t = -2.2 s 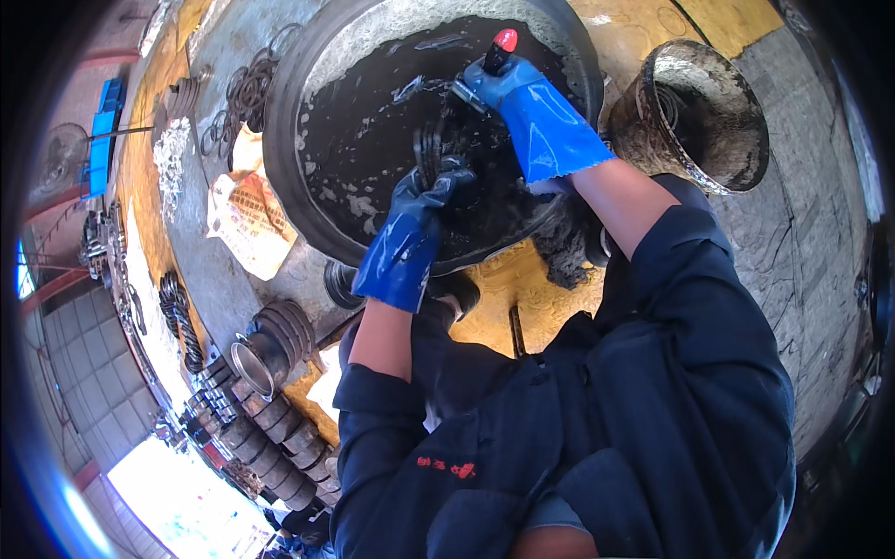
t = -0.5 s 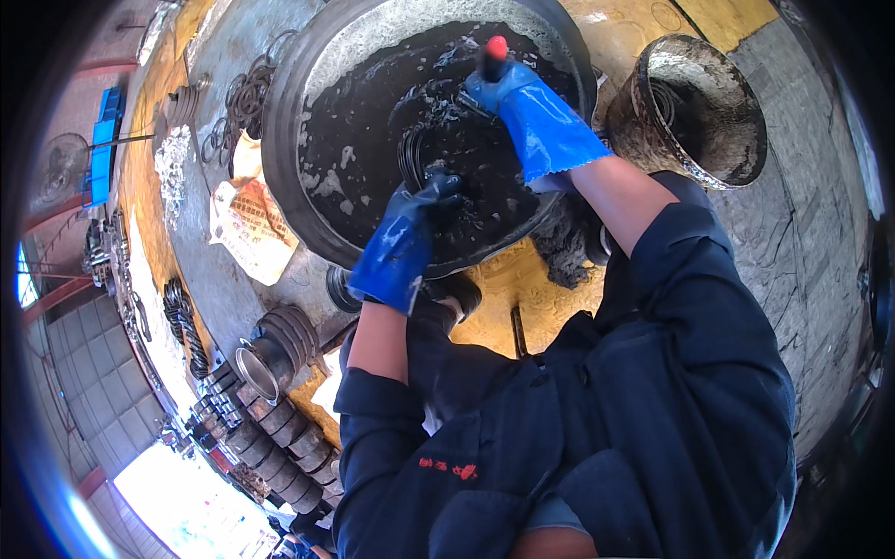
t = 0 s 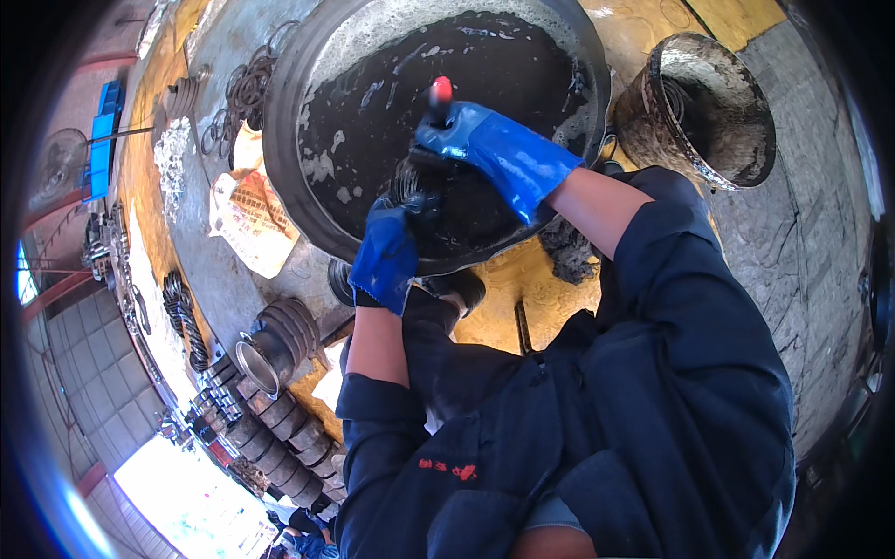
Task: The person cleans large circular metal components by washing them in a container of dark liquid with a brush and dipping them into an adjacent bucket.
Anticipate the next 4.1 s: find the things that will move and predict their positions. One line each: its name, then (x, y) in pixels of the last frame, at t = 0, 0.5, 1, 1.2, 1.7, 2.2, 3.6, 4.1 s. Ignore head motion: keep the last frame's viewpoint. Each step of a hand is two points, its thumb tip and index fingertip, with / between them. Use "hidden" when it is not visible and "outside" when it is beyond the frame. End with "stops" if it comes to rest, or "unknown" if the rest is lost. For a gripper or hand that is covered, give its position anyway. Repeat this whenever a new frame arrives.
wire brush with red-tipped black handle: (435, 120) (409, 116) (454, 119) (422, 110) (439, 212) (461, 164) (430, 127) (427, 112)
bunch of dark metal rings: (413, 182) (391, 192) (406, 173) (405, 196) (407, 208) (400, 194) (371, 153) (380, 158)
left hand: (418, 211)/(426, 198) (399, 199)/(406, 183) (403, 191)/(410, 177) (378, 177)/(398, 168) (408, 200)/(410, 184) (387, 170)/(395, 163) (311, 165)/(341, 144) (334, 155)/(370, 141)
right hand: (421, 138)/(424, 133) (387, 134)/(387, 132) (440, 121)/(458, 118) (401, 125)/(407, 129) (433, 225)/(415, 212) (467, 183)/(473, 165) (419, 129)/(410, 108) (428, 131)/(430, 120)

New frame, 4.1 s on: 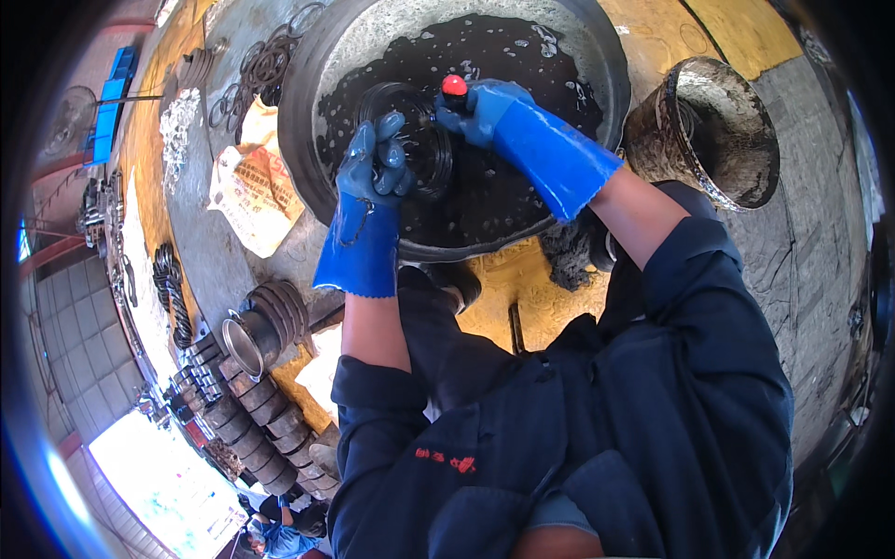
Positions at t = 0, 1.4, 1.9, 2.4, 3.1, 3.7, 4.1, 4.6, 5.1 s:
wire brush with red-tipped black handle: (453, 101) (536, 137) (536, 156) (550, 160) (524, 177) (516, 173) (517, 167) (544, 152) (573, 145)
bunch of dark metal rings: (401, 140) (399, 154) (428, 136) (490, 171) (455, 192) (461, 199) (389, 183) (292, 314) (314, 281)
left hand: (358, 129)/(395, 121) (374, 118)/(424, 106) (425, 116)/(447, 95) (485, 167)/(503, 147) (450, 168)/(469, 150) (441, 172)/(461, 153) (319, 144)/(353, 116) (265, 280)/(277, 261) (333, 268)/(333, 266)
right hand: (452, 119)/(454, 110) (519, 151)/(519, 134) (534, 168)/(535, 146) (538, 174)/(536, 150) (520, 169)/(523, 156) (517, 171)/(522, 155) (514, 165)/(521, 146) (531, 158)/(534, 139) (563, 159)/(566, 142)

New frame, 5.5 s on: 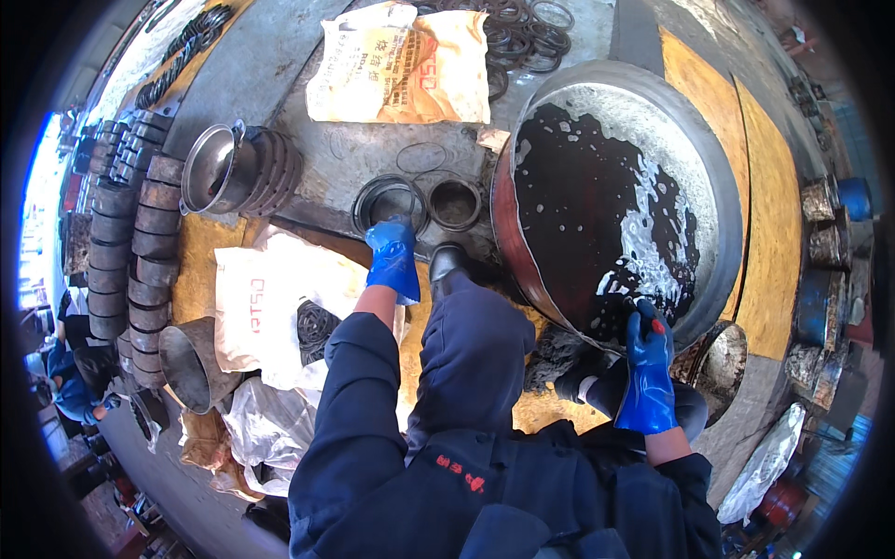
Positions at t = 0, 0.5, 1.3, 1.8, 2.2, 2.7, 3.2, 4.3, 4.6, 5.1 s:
wire brush with red-tipped black handle: (652, 317) (652, 320) (647, 321) (623, 307) hidden hidden hidden (578, 314) stops
bunch of dark metal rings: hidden hidden hidden hidden hidden hidden (665, 341) (720, 287) (653, 236) (633, 244)
left hand: (401, 225)/(399, 225) (420, 235)/(411, 230) (413, 235)/(402, 224) (421, 105)/(419, 96) (596, 281)/(591, 259) (581, 301)/(575, 280) (566, 307)/(559, 283) (630, 246)/(627, 250) (626, 213)/(644, 221) (598, 226)/(606, 215)
right hand: (636, 316)/(643, 304) (637, 317)/(642, 306) (630, 315)/(635, 303) (608, 300)/(617, 292) (730, 334)/(730, 317) (694, 363)/(692, 361) (679, 354)/(673, 352) (747, 268)/(744, 263) (701, 216)/(693, 216) (672, 233)/(659, 235)

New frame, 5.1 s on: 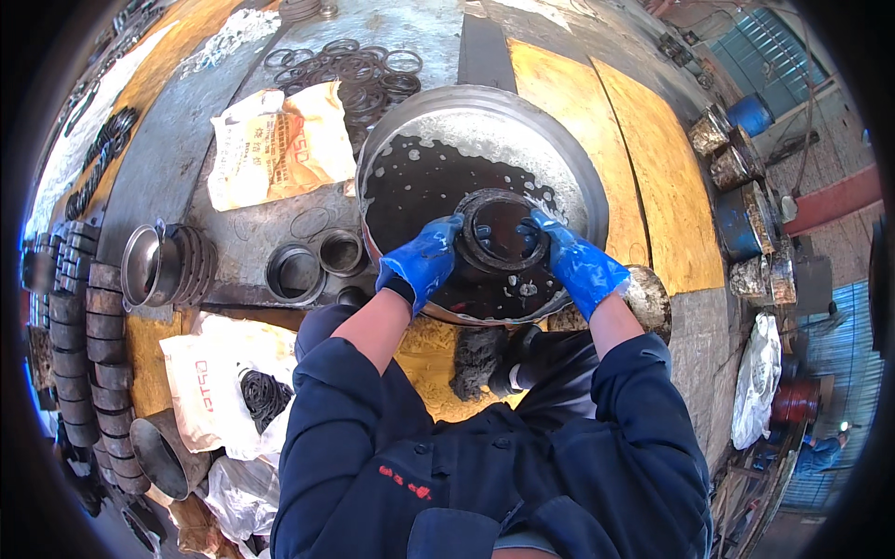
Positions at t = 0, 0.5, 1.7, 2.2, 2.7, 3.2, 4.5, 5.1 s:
bunch of dark metal rings: (499, 233) (495, 233) (448, 245) (462, 254) (441, 268) (443, 266) (437, 205) (402, 193)
bunch of greasy metal rings: hidden hidden hidden (620, 308) (590, 310) (607, 320) (489, 218) (464, 210)
left hand: (459, 229)/(466, 219) (448, 236)/(454, 231) (458, 232)/(467, 237) (445, 263)/(449, 255) (428, 272)/(432, 263) (435, 267)/(431, 263) (455, 202)/(463, 205) (426, 200)/(434, 198)
right hand: (533, 212)/(524, 219) (532, 221)/(524, 221) (557, 222)/(557, 222) (659, 283)/(650, 289) (592, 316)/(593, 319) (622, 327)/(622, 329) (523, 224)/(515, 224) (533, 224)/(531, 220)

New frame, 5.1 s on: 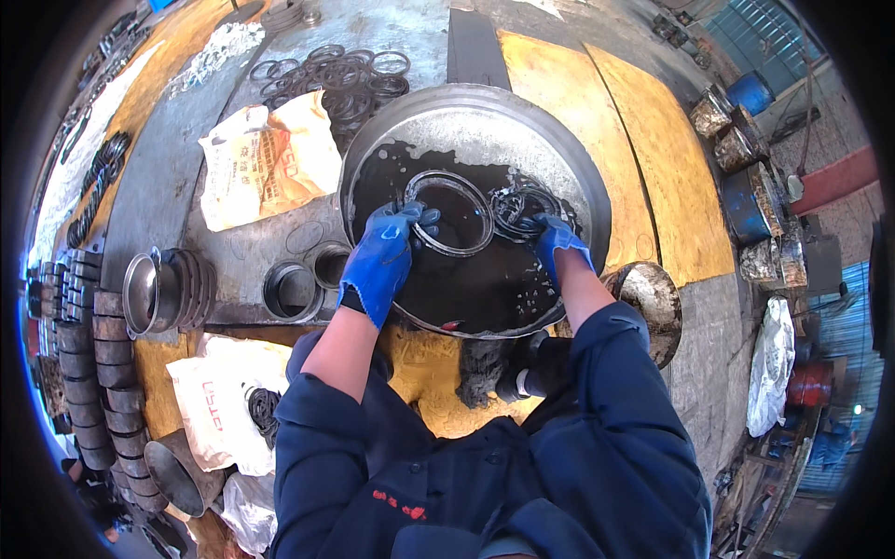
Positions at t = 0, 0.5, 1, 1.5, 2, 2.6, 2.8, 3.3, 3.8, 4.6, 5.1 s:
bunch of dark metal rings: (400, 200) (443, 219) (445, 211) (449, 230) (474, 251) (467, 286) (462, 296) (467, 297) (464, 249) (464, 233) (465, 222)
bunch of greasy metal rings: (468, 212) (489, 204) (502, 220) (515, 192) hidden hidden hidden hidden hidden hidden hidden
bunch of greasy metal rings: hidden hidden hidden hidden hidden (617, 308) (607, 314) (609, 312) (678, 265) (506, 242) (508, 238)
left hand: (425, 206)/(434, 203) (442, 201)/(453, 202) (457, 214)/(462, 213) (448, 218)/(453, 215) (477, 269)/(476, 270) (458, 299)/(451, 293) (452, 303)/(450, 296) (463, 303)/(462, 297) (475, 251)/(475, 252) (468, 217)/(480, 217) (458, 207)/(469, 209)
right hand: (544, 222)/(542, 218) (540, 192)/(523, 193) (556, 198)/(536, 206) (561, 189)/(551, 188) (597, 177)/(587, 176) (633, 315)/(634, 323) (613, 311)/(619, 317) (618, 322)/(620, 321) (701, 273)/(696, 277) (538, 228)/(532, 229) (552, 222)/(536, 225)

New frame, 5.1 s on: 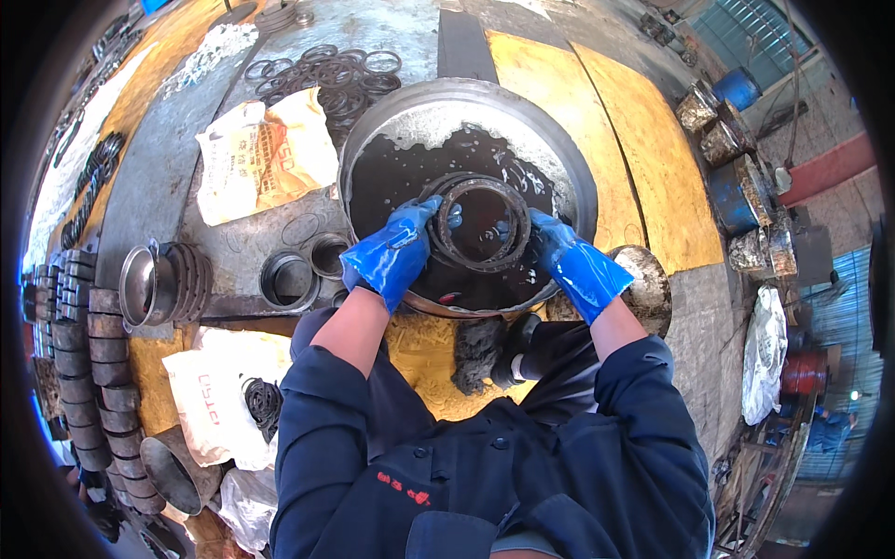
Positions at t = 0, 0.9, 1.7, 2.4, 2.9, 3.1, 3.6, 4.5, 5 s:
wire brush with red-tipped black handle: (450, 296) (450, 296) (450, 296) (451, 291) (540, 226) (551, 212) (495, 212) (474, 266) (487, 270)
bunch of dark metal rings: (441, 210) (439, 192) (418, 219) (416, 191) (464, 221) (461, 241) (451, 247) (424, 267) (430, 252)
bunch of greasy metal rings: (482, 222) (481, 214) (448, 159) hidden hidden hidden hidden hidden hidden
left hand: (433, 195)/(444, 197) (428, 187)/(436, 183) (428, 190)/(433, 194) (429, 201)/(429, 201) (469, 228)/(475, 221) (461, 244)/(469, 234) (441, 262)/(446, 249) (442, 224)/(446, 236) (441, 232)/(444, 235)
right hand: (524, 206)/(509, 209) (529, 203)/(517, 209) (481, 154)/(471, 154) (460, 301)/(453, 285) (523, 220)/(528, 220) (534, 205)/(527, 207) (462, 215)/(456, 225) (445, 269)/(441, 256) (471, 280)/(472, 271)

